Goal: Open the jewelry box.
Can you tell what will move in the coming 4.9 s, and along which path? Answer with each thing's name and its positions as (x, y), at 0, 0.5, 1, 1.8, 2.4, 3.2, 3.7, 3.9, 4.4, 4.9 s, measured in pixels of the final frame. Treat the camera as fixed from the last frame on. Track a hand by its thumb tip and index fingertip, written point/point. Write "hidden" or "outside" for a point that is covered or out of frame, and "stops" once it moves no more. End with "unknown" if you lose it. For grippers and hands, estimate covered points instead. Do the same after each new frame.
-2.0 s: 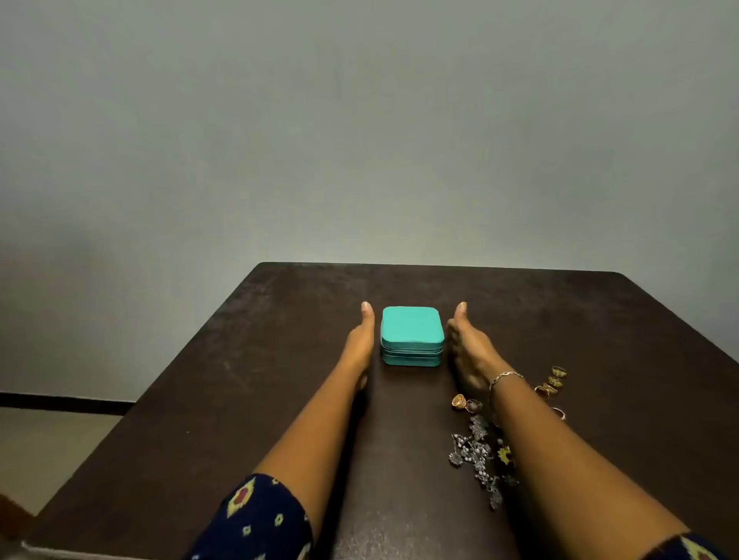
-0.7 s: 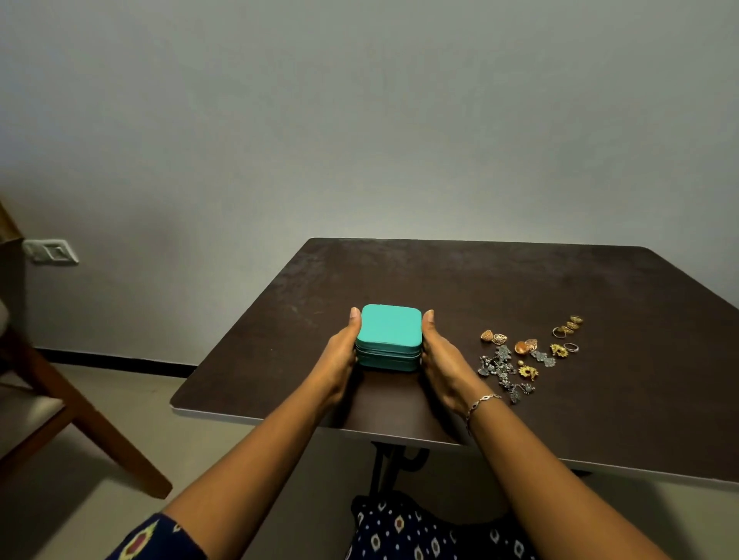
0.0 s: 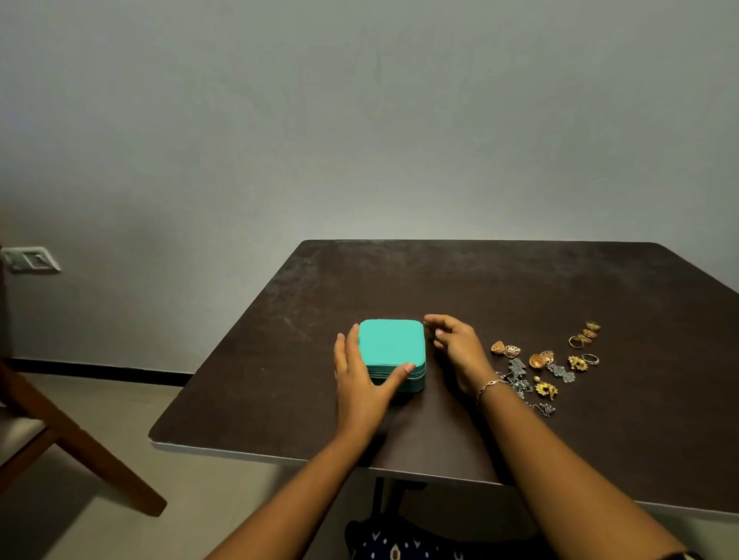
left hand: (409, 363)/(356, 321) (415, 368)/(373, 326) (417, 370)/(376, 328) (418, 372)/(376, 330) (417, 371)/(376, 329) (416, 370)/(375, 330) (412, 367)/(371, 327) (407, 359)/(367, 324) (426, 390)/(396, 401) (417, 375)/(398, 377)
right hand: (439, 337)/(422, 322) (422, 337)/(402, 325) (415, 333)/(401, 326) (409, 329)/(398, 331) (416, 325)/(411, 327) (443, 337)/(440, 338) (423, 377)/(423, 371) (417, 391)/(413, 378) (403, 333)/(413, 313) (398, 344)/(406, 317)

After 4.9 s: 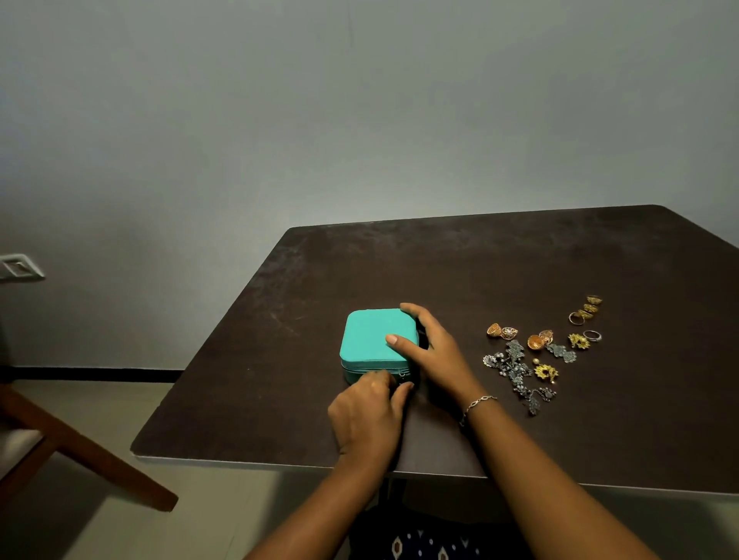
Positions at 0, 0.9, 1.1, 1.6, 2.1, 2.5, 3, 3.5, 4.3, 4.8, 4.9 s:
left hand: (409, 369)/(390, 372) (348, 375)/(340, 384) (334, 375)/(327, 385) (330, 343)/(326, 354) (337, 319)/(337, 326) (344, 313)/(348, 315) (388, 379)/(362, 310) (390, 375)/(364, 309) (388, 383)/(360, 306) (384, 380)/(347, 311) (384, 381)/(346, 311)
right hand: (387, 337)/(395, 307) (390, 339)/(397, 307) (388, 339)/(397, 308) (389, 343)/(395, 309) (387, 344)/(395, 308) (387, 341)/(395, 307) (378, 365)/(385, 315) (378, 373)/(384, 317) (384, 258)/(379, 278) (403, 266)/(400, 275) (405, 266)/(411, 268)

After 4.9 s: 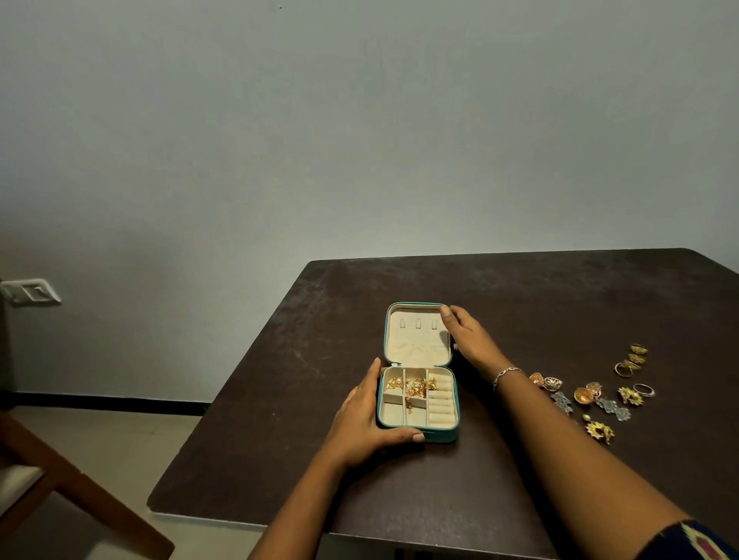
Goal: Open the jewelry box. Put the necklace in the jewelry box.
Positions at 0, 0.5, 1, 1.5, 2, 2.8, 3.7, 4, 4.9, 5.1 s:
gold twisted chain necklace: (420, 387) (420, 387) (424, 386) (428, 368) (424, 360) (410, 340) (403, 330) (401, 334) (402, 333) (427, 333)
left hand: (426, 436)/(378, 353) (389, 384)/(390, 356) (384, 382)/(389, 362) (382, 359)/(395, 344) (395, 344)/(412, 333) (412, 351)/(419, 345) (345, 329)/(348, 324) (331, 316)/(342, 310) (323, 308)/(332, 293) (338, 327)/(348, 317)
right hand: (438, 308)/(442, 309) (450, 369)/(442, 363) (430, 375)/(427, 375) (434, 347)/(430, 347) (428, 314)/(420, 310) (406, 269)/(399, 263) (462, 286)/(449, 283) (469, 303)/(455, 299) (481, 337)/(465, 330) (510, 319)/(497, 307)

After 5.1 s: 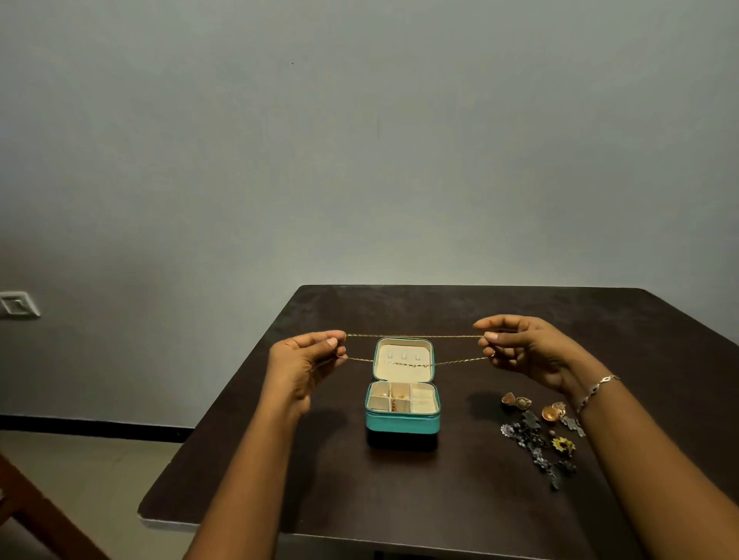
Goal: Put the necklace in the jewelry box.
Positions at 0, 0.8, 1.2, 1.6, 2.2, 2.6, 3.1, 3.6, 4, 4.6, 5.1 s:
gold twisted chain necklace: (413, 350) (484, 361) (474, 398) (461, 414) (460, 411) (459, 415) stops
thin necklace with ring pendant: hidden hidden (398, 410) (398, 410) (398, 410) (398, 410) (398, 410) (398, 410) (398, 410) (398, 416) (401, 380)
left hand: (334, 342)/(344, 334) (475, 437)/(479, 436) (480, 468)/(480, 474) (469, 484)/(474, 480) (476, 464)/(485, 445) (443, 472)/(460, 460) (447, 488)/(459, 468) (386, 424)/(392, 415) (369, 423)/(375, 414) (370, 411)/(375, 401) (394, 364)/(385, 360)
right hand: (485, 342)/(474, 330) (500, 287)/(492, 282) (468, 331)/(460, 330) (459, 353)/(448, 357) (458, 353)/(447, 358) (460, 355)/(450, 352) (487, 464)/(460, 445) (478, 443)/(446, 418) (406, 405)/(397, 397) (405, 382)/(404, 390) (389, 337)/(391, 346)

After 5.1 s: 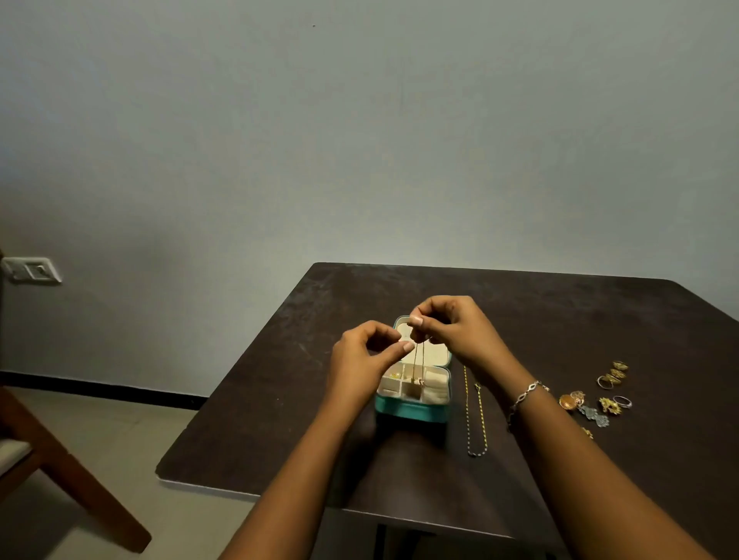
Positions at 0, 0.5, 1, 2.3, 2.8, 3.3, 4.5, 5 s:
thin necklace with ring pendant: (418, 360) (415, 339) (391, 341) (413, 349) (429, 366) (473, 397) (518, 383) (518, 383)
left hand: (411, 345)/(401, 339) (382, 311)/(387, 314) (340, 296)/(341, 300) (321, 331)/(341, 308) (338, 335)/(357, 307) (362, 331)/(386, 325) (487, 337)/(486, 332) (487, 342)/(489, 342)
right hand: (407, 317)/(409, 325) (413, 316)/(410, 321) (449, 334)/(440, 340) (491, 382)/(484, 369) (501, 412)/(490, 403) (515, 461)/(514, 458) (505, 457)/(503, 462) (500, 457)/(494, 460)

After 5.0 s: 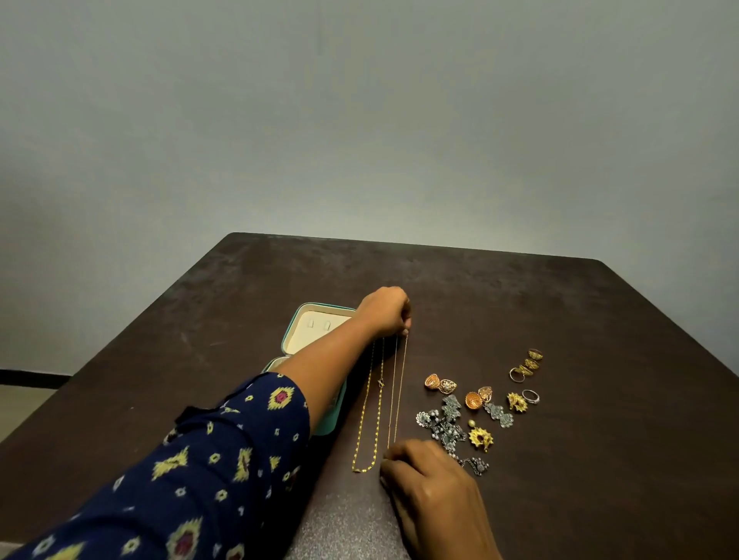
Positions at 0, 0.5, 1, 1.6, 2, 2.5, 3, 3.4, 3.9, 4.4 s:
thin necklace with ring pendant: (397, 396) (373, 413) stops
gold necklace with pearl: hidden hidden hidden (286, 379) (286, 379) (282, 379) (284, 372) (280, 366) (296, 338) (294, 342)
left hand: (402, 328)/(404, 328) (408, 312)/(404, 312) (325, 307)/(325, 308) (268, 382)/(277, 369) (268, 384)/(277, 370) (266, 382)/(278, 368) (266, 373)/(276, 355) (281, 346)/(285, 333) (252, 338)/(259, 329) (217, 319)/(223, 314)
right hand: (386, 472)/(381, 474) (378, 478)/(379, 476) (413, 463)/(385, 443) (349, 403)/(340, 393) (301, 374)/(283, 364) (292, 377)/(280, 371) (294, 346)/(285, 346) (281, 328)/(268, 331) (311, 290)/(298, 291) (353, 299)/(342, 298)

